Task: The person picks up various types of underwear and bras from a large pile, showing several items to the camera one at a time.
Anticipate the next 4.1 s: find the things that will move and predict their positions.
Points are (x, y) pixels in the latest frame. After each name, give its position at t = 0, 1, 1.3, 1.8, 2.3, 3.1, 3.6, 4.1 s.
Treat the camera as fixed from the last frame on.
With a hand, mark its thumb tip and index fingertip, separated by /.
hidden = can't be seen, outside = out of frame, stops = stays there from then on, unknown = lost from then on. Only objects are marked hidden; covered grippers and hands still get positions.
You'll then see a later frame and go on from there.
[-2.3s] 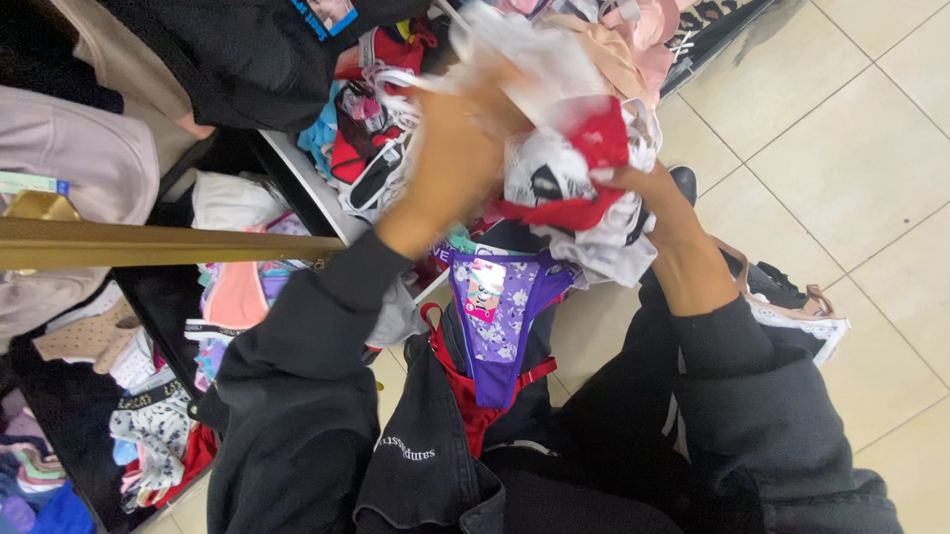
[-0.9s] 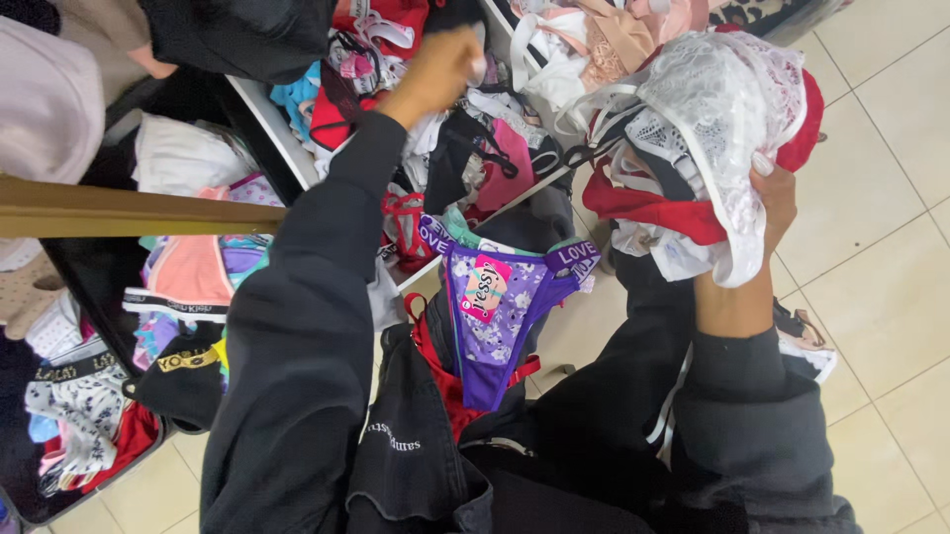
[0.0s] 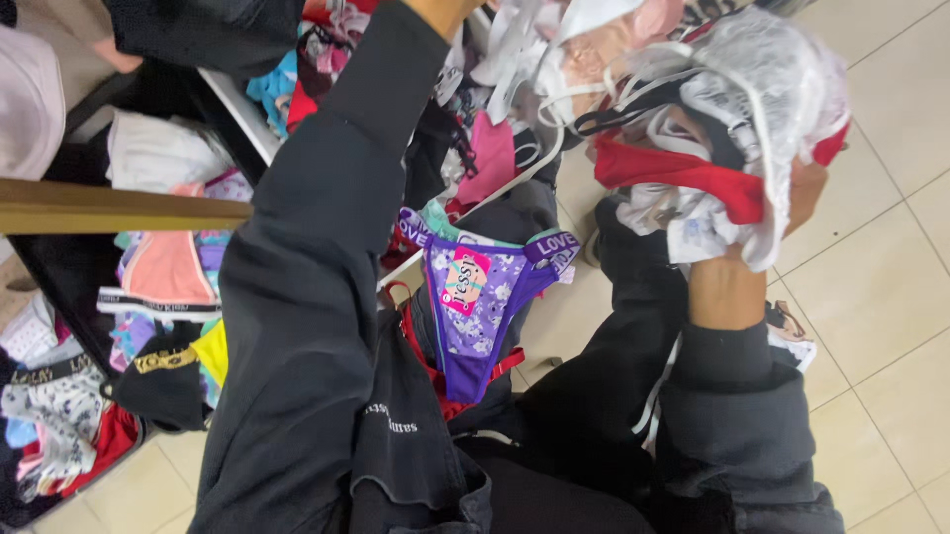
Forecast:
bundle of white and red underwear: (727, 136) (721, 141) (729, 146) (865, 159) hidden hidden (752, 1) (752, 1)
white underwear with lettered waistband: (527, 44) (557, 43) stops
black thong with thin straps: hidden (455, 121) (474, 112) (474, 112) (474, 112) (474, 112) (474, 112) (515, 127)
left hand: (515, 27)/(507, 19) (391, 75)/(391, 66) (433, 168)/(441, 145) (531, 326)/(527, 264) (528, 328)/(522, 265) (537, 323)/(529, 261) (530, 325)/(522, 262) (466, 291)/(459, 226)
right hand: (781, 145)/(739, 104) (783, 181)/(728, 141) (767, 197)/(719, 141) (909, 171)/(922, 106) unknown

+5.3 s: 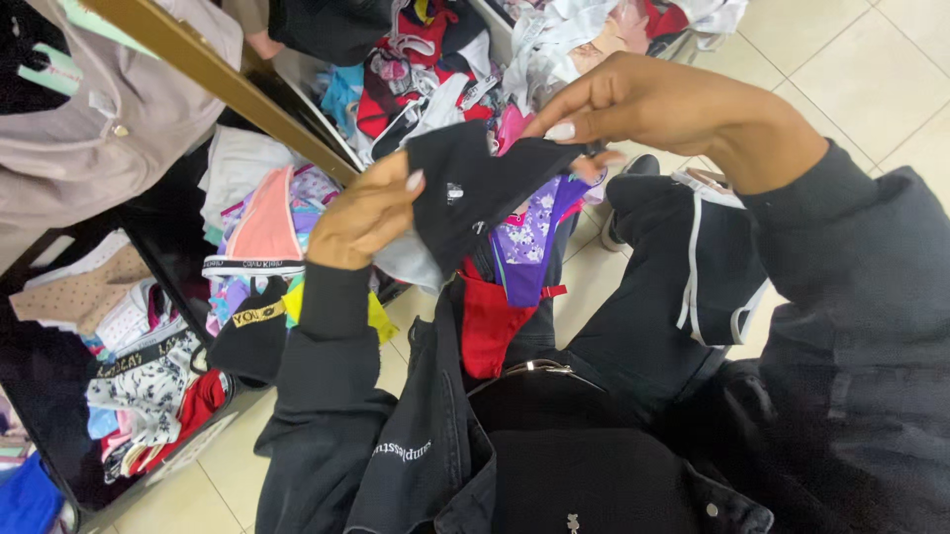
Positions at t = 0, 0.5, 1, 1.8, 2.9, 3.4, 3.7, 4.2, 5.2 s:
black thong with thin straps: (468, 181) (486, 153) (560, 91) (658, 128) (550, 199) (529, 219) (526, 226) (539, 227) (531, 242)
left hand: (426, 181)/(443, 171) (354, 145)/(415, 222) (300, 138)/(266, 61) (565, 486)/(651, 439) (385, 166)/(377, 194) (377, 198)/(381, 218) (363, 217)/(367, 241) (401, 217)/(396, 212) (489, 240)/(480, 243)
right hand: (563, 143)/(527, 146) (651, 36)/(602, 17) unknown

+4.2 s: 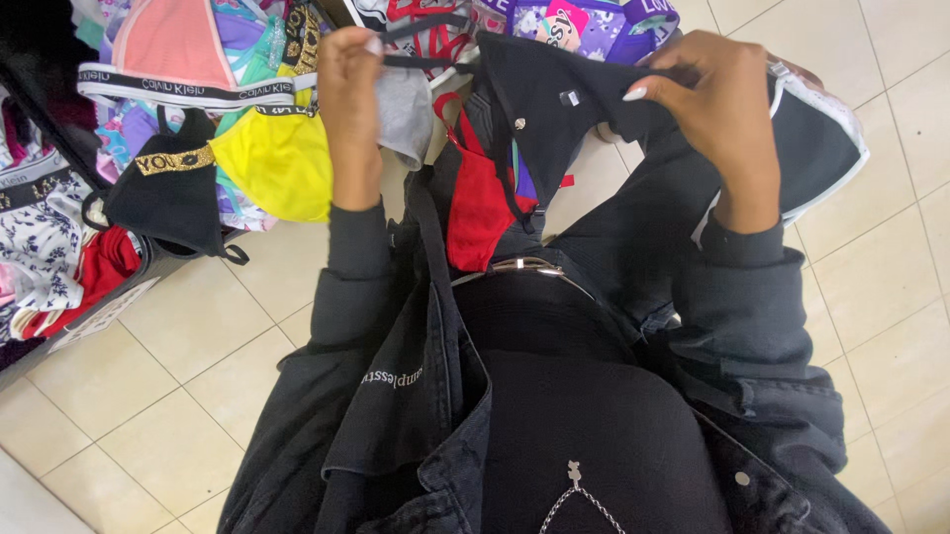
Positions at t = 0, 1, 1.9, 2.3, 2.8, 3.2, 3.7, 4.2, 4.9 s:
black thong with thin straps: (557, 104) (542, 122) (538, 142) (522, 159) (571, 186) (503, 257) (480, 213) (480, 210) (487, 207)
grey panties with red lace trim: (424, 23) (424, 23) (424, 23) (424, 23) (424, 23) (424, 23) (424, 23) (424, 23) outside
left hand: (373, 55)/(367, 46) (496, 112)/(481, 114) (502, 120)/(490, 117) (514, 130)/(531, 103) (557, 215)/(549, 176) (457, 280)/(468, 253) (455, 152)/(459, 154) (417, 62)/(430, 65) outside
right hand: (628, 89)/(657, 81) (624, 97)/(663, 97) (603, 118)/(644, 116) (614, 177)/(608, 143) (626, 163)/(609, 151) (604, 249)/(607, 250) (558, 206)/(565, 203) (562, 201)/(556, 221) (573, 217)/(566, 227)

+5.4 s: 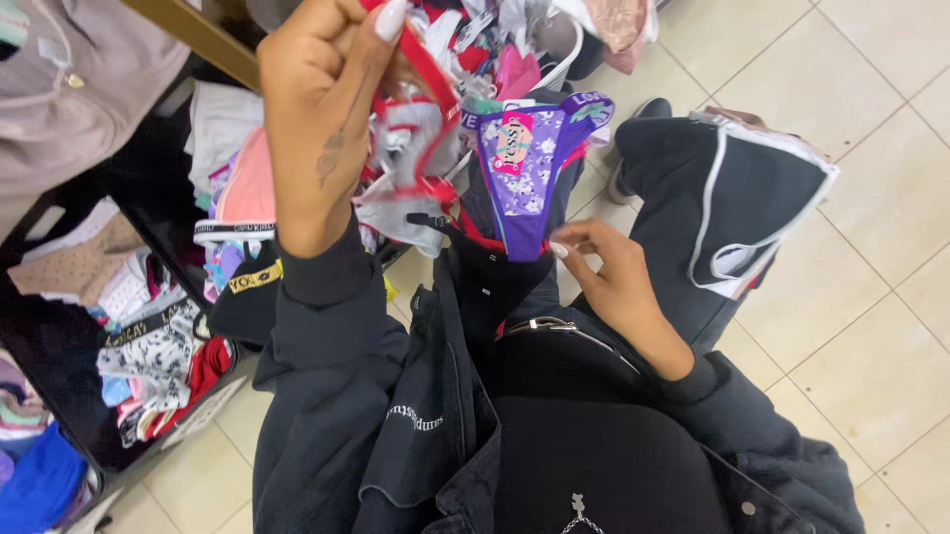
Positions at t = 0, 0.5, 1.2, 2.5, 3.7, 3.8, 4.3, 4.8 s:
grey panties with red lace trim: (408, 133) (544, 236) (740, 215) (755, 205) (770, 162) (765, 177) stops
black panties with white lace trim: hidden hidden (387, 84) (387, 84) (387, 84) (387, 84) (390, 64) (405, 14)
left hand: (388, 20)/(400, 53) (506, 102)/(498, 125) (685, 183)/(678, 162) (780, 169)/(789, 148) (708, 150)/(763, 112) (664, 171)/(709, 127) (404, 122)/(375, 89) (401, 35)/(404, 9)
right hand: (555, 254)/(557, 245) (579, 290)/(595, 264) (754, 275)/(745, 281) (718, 282)/(716, 288) (662, 232)/(709, 179) (675, 237)/(721, 186) (685, 230)/(722, 190) (678, 234)/(727, 186)

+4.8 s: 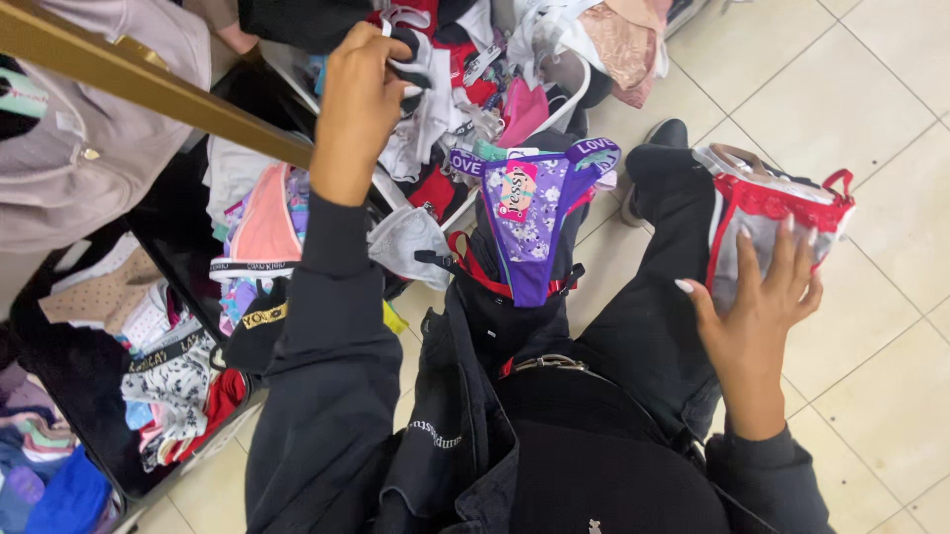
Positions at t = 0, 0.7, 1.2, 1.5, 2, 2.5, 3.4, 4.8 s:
black panties with white lace trim: (407, 71) (666, 245) (808, 287) (777, 303) (828, 411) outside (913, 455) (792, 237)
left hand: (404, 89)/(406, 67) (695, 192)/(647, 201) (698, 276)/(716, 207) (687, 298)/(711, 227) (647, 269)/(660, 238) (767, 61)/(759, 100) (723, 190)/(817, 163) (676, 129)/(693, 109)
right hand: (684, 288)/(736, 240) (624, 295)/(647, 268) (800, 326)/(868, 339) (747, 373)/(825, 316) outside outside outside (754, 339)/(769, 292)

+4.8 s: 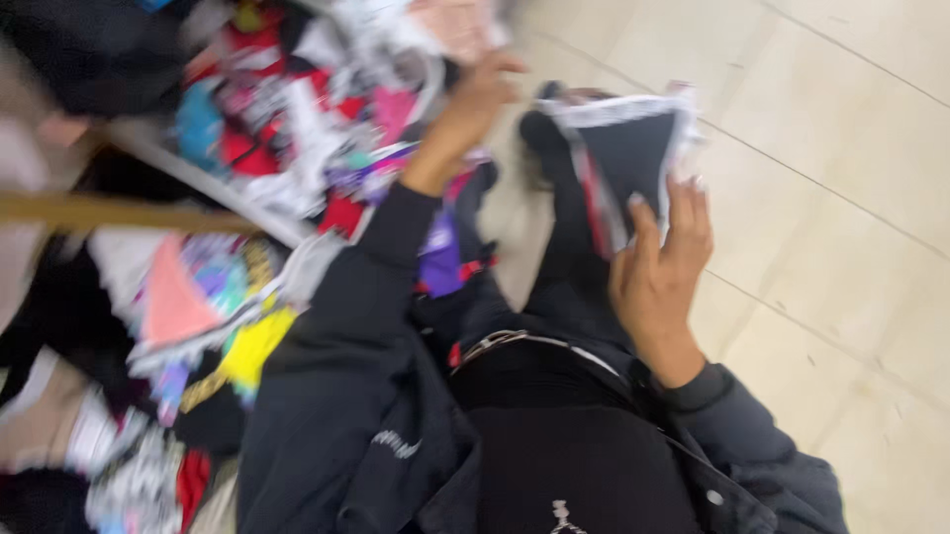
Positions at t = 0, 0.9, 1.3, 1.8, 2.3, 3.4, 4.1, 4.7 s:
black panties with white lace trim: (626, 156) (637, 112) stops
red panties with black trim: (245, 148) (243, 105) (307, 70) (623, 194) (810, 140) (666, 188) (676, 215) (687, 188)
left hand: (518, 90)/(527, 68) (244, 120)/(242, 102) (319, 51)/(291, 43) (567, 217)/(549, 111) (628, 134)/(645, 66) (641, 149)/(650, 143) (675, 181)/(678, 185) (631, 152)/(623, 157)
right hand: (642, 258)/(638, 212) (592, 212)/(626, 161) (527, 226)/(531, 183) (613, 193)/(595, 198) (899, 142)/(867, 128) (714, 210)/(689, 207) (714, 161)/(696, 168) (735, 155)/(733, 156)

